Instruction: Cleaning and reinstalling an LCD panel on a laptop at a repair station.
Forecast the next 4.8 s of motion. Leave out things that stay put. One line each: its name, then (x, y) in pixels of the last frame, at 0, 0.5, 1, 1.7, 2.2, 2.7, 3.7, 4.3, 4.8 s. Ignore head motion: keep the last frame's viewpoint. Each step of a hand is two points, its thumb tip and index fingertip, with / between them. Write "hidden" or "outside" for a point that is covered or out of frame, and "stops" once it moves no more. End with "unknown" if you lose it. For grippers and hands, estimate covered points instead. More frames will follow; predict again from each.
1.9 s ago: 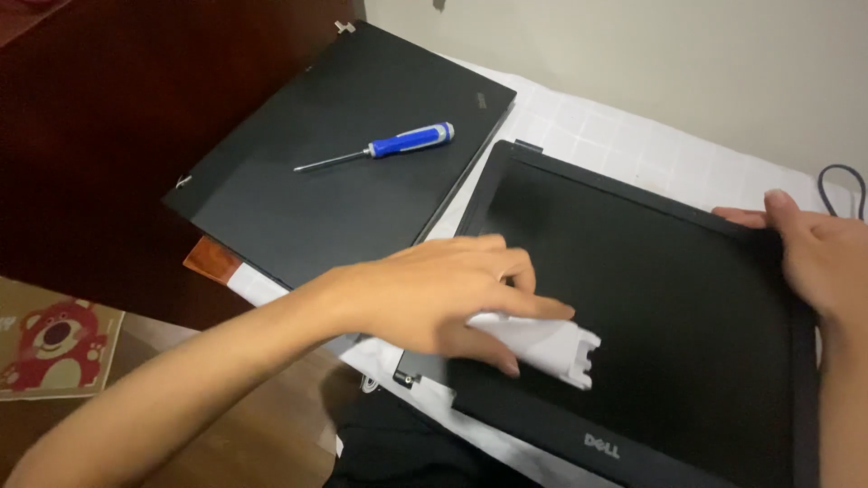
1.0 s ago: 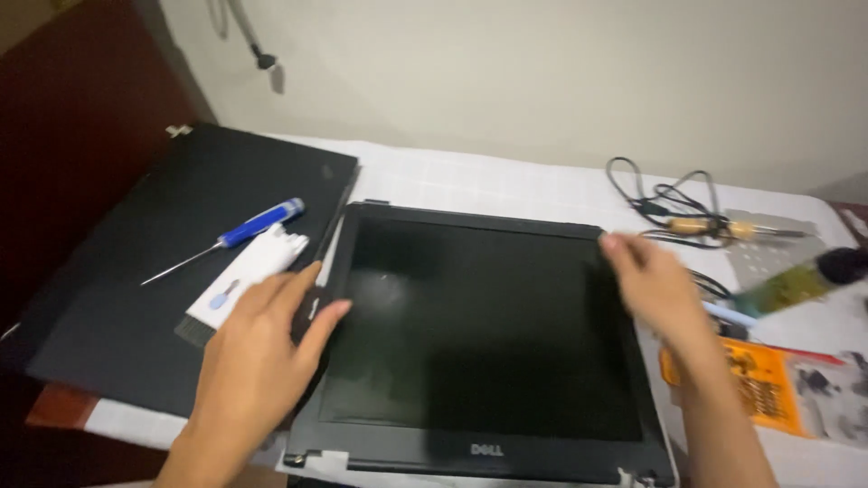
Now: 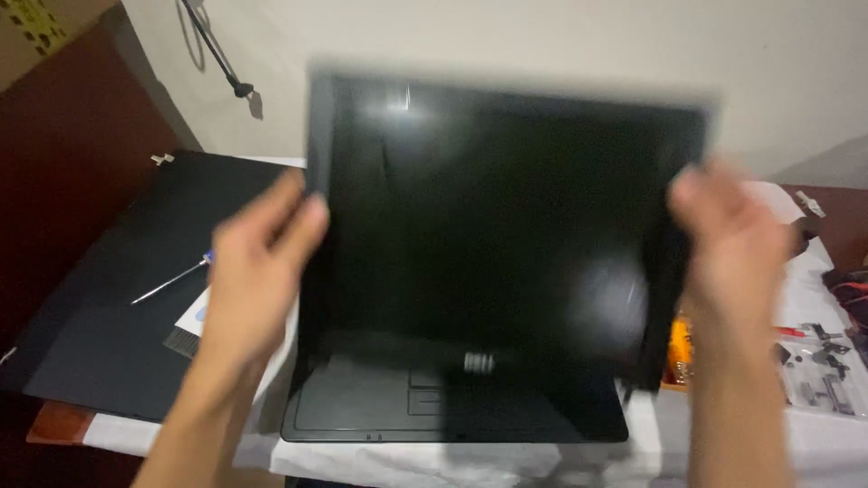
Dell laptop LCD panel lid: (495, 230) (483, 88) (479, 72) (474, 80) (472, 77) (463, 95) (484, 265) (471, 320) (461, 327)
left hand: (322, 210)/(305, 169) (289, 82)/(264, 47) (303, 92)/(284, 59) (315, 105)/(298, 75) (299, 23)/outside (295, 68)/outside (170, 244)/(257, 210) (302, 311)/(307, 264) (339, 346)/(323, 283)
right hand: (678, 186)/(697, 165) (689, 41)/(720, 5) (642, 50)/(665, 7) (627, 70)/(637, 40) (652, 33)/outside (669, 45)/(686, 5) (839, 246)/(676, 211) (684, 321)/(635, 289) (620, 360)/(612, 308)

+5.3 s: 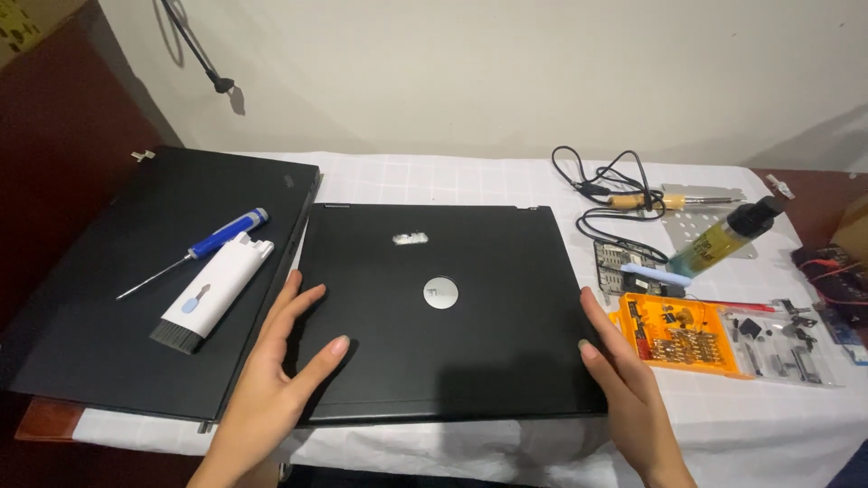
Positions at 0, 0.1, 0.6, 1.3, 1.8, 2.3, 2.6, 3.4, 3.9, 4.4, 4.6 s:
left hand: (342, 342)/(325, 288) (343, 341)/(326, 288) (438, 348)/(435, 300) (483, 352)/(489, 301) (447, 269)/(433, 244) (432, 200)/(416, 213) (429, 201)/(416, 214) (396, 307)/(385, 269) (397, 311)/(386, 274) stops
right hand: (582, 341)/(584, 295) (581, 343)/(583, 295) (548, 306)/(562, 274) (506, 307)/(527, 264) (456, 269)/(463, 239) (442, 199)/(443, 208) (443, 199)/(445, 212) (428, 256)/(432, 233) (426, 265)/(427, 245) (475, 279)/(485, 240) (501, 294)/(526, 259)

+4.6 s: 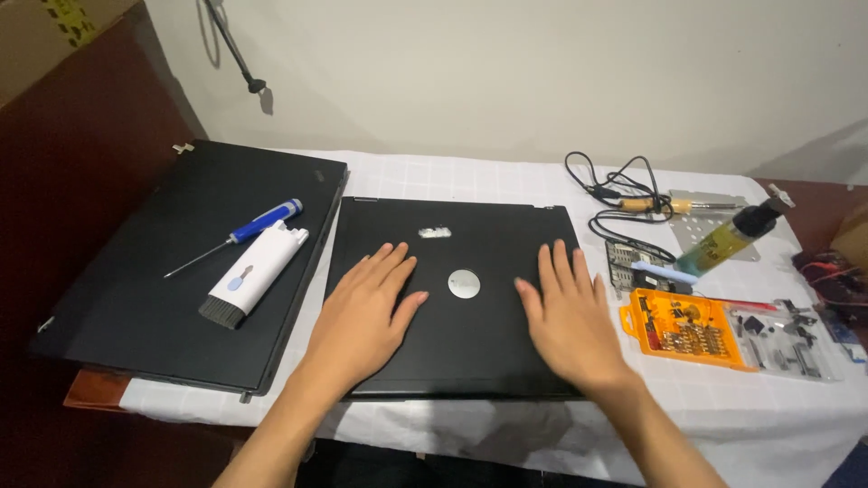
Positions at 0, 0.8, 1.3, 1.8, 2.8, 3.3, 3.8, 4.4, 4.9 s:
white cleaning brush: (254, 274) (254, 274) (272, 258) (377, 244) (622, 214) (604, 230) (608, 240) (620, 244) (620, 244)
blue-handled screwdriver: (240, 235) (240, 235) (257, 236) (390, 200) (591, 222) (578, 227) (585, 242) (582, 235) (582, 235)
left hand: (425, 296)/(411, 264) (317, 258)/(291, 225) (296, 272)/(238, 235) (364, 283)/(351, 223) (430, 275)/(411, 236) (412, 281)/(394, 253) stops
right hand: (520, 284)/(543, 253) (462, 317)/(456, 284) (465, 313)/(457, 285) (431, 289)/(434, 234) (593, 249)/(615, 239) (582, 254)/(607, 236) (580, 253)/(613, 225) (572, 242)/(589, 212) (533, 256)/(545, 235)

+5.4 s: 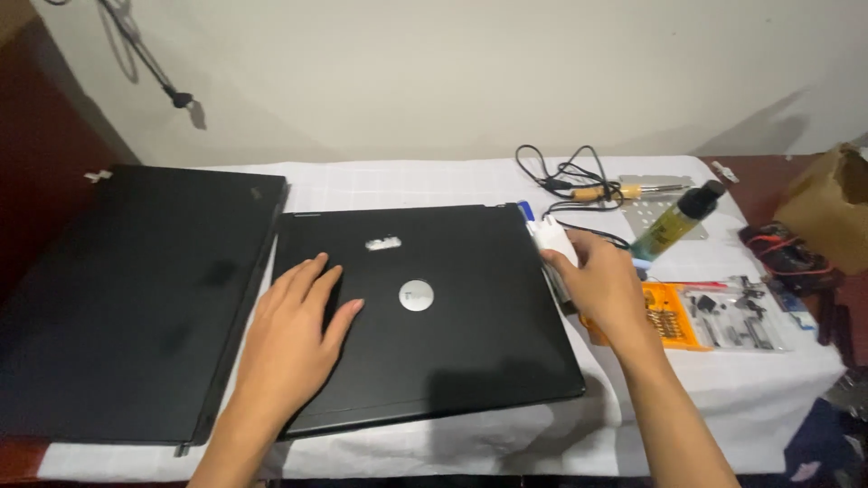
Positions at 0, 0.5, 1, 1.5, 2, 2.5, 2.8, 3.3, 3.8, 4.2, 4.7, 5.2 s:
spray bottle with black cap: (674, 222) (674, 222) (674, 226) (570, 229) (580, 235) (564, 286) (533, 308) (444, 266) (476, 210) (545, 222) (653, 223) (684, 228)
left hand: (357, 304)/(337, 269) (356, 309)/(337, 269) (355, 311)/(338, 268) (357, 309)/(337, 271) (357, 309)/(339, 272) (348, 303)/(334, 275) (298, 286)/(302, 260) (283, 290)/(294, 259) (281, 292)/(290, 259) (292, 291)/(296, 262) (308, 294)/(307, 262) (314, 296)/(311, 265)
right hand: (546, 248)/(557, 256) (686, 184)/(725, 195) (802, 157)/(678, 192) (501, 201)/(506, 217) (516, 206)/(534, 237) (511, 261)/(519, 289) (457, 280)/(476, 313) (342, 260)/(372, 279) (383, 202)/(412, 210) (465, 200)/(483, 216) (696, 146)/(658, 184) (727, 173)/(701, 190)

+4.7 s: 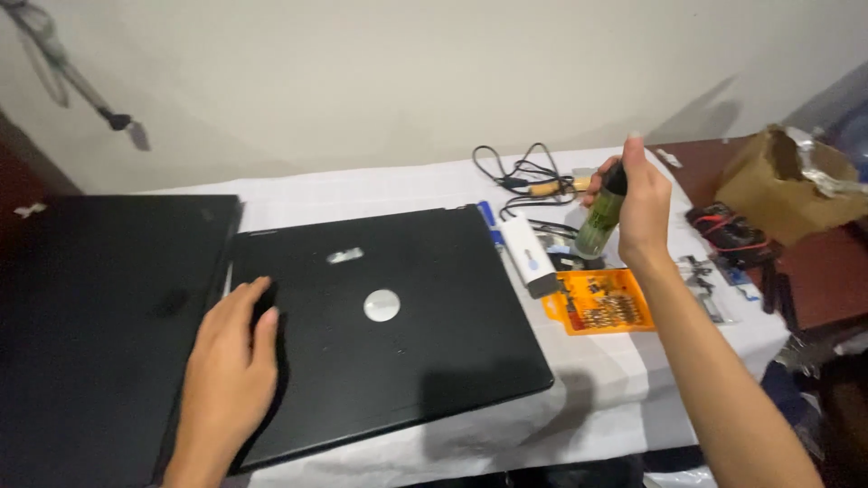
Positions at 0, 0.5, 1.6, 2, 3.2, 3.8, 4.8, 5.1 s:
white cleaning brush: (529, 253) (529, 253) (475, 171) (484, 200) (535, 332) (452, 174) (499, 329) (510, 350)
spray bottle with black cap: (604, 213) (632, 216) (637, 210) stops
left hand: (269, 314)/(266, 281) (275, 316)/(271, 283) (291, 320)/(284, 292) stops
right hand: (634, 137)/(604, 175) (665, 160)/(645, 178) (466, 187)/(466, 148) (476, 216)/(466, 193) (536, 354)/(511, 343) (442, 194)/(444, 167) (486, 357)/(464, 339) (499, 380)/(474, 362)

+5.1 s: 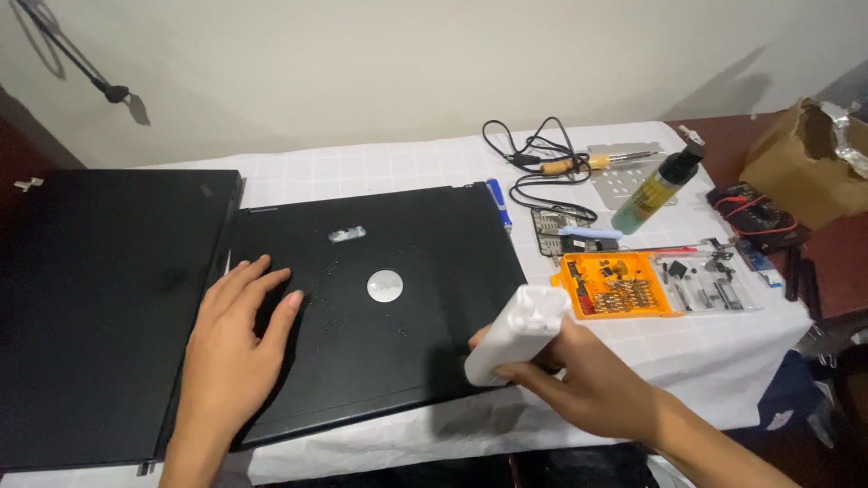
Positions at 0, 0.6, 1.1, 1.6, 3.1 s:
white cleaning brush: (515, 336) (475, 298) (411, 149) (457, 300) (422, 317)
right hand: (502, 366)/(478, 347) (461, 341)/(455, 298) (399, 175)/(410, 141) (436, 325)/(426, 293) (409, 336)/(392, 304)

